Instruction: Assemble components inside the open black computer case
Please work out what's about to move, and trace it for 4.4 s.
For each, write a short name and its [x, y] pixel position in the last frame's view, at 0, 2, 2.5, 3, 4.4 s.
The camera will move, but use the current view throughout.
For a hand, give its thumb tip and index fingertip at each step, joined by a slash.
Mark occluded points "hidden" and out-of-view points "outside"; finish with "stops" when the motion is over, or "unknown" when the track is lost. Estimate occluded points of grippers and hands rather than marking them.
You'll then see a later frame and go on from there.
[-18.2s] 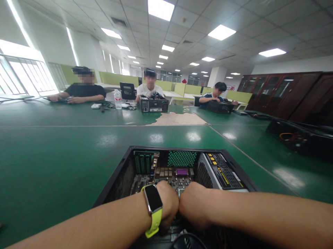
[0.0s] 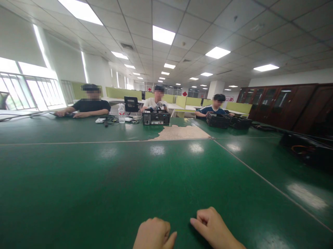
open black computer case: hidden [247, 179] [161, 220] [159, 218] [159, 218]
right hand: [192, 221]/[204, 231] [193, 152]/[197, 151] [176, 234]/[176, 219] [175, 245]/[174, 239] [178, 239]/[174, 232]

